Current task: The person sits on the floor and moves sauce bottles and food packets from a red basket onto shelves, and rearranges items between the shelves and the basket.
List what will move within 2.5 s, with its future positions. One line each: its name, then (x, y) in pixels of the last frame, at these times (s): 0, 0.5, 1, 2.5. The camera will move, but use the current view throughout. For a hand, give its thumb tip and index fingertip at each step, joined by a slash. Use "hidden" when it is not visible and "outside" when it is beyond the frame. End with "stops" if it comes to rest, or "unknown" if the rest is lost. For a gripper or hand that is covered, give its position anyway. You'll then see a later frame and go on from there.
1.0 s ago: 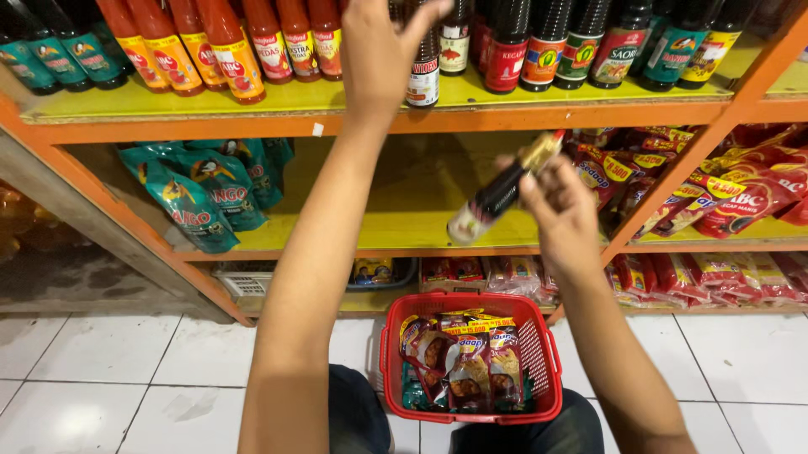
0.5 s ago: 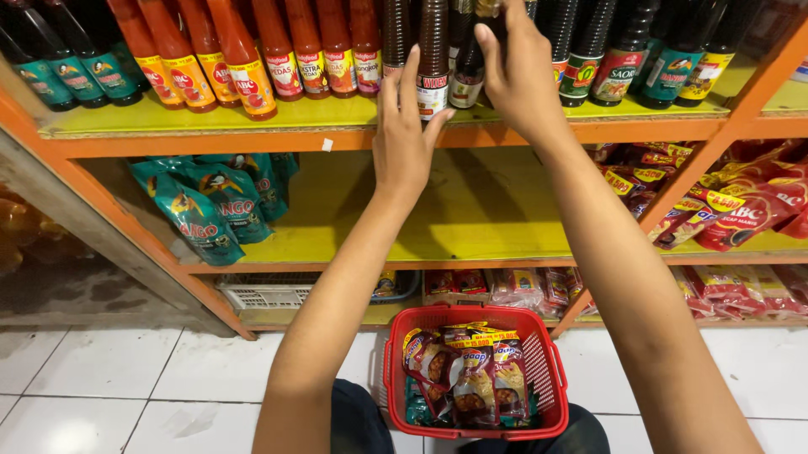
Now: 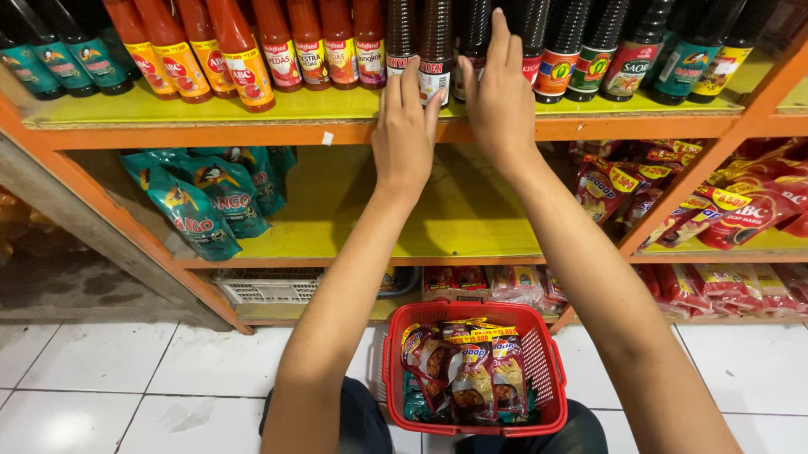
left hand: (444, 93)/(414, 58) (457, 83)/(414, 55) (448, 197)/(427, 183) (456, 370)/(444, 341)
right hand: (462, 62)/(501, 18) (464, 81)/(494, 56) unknown

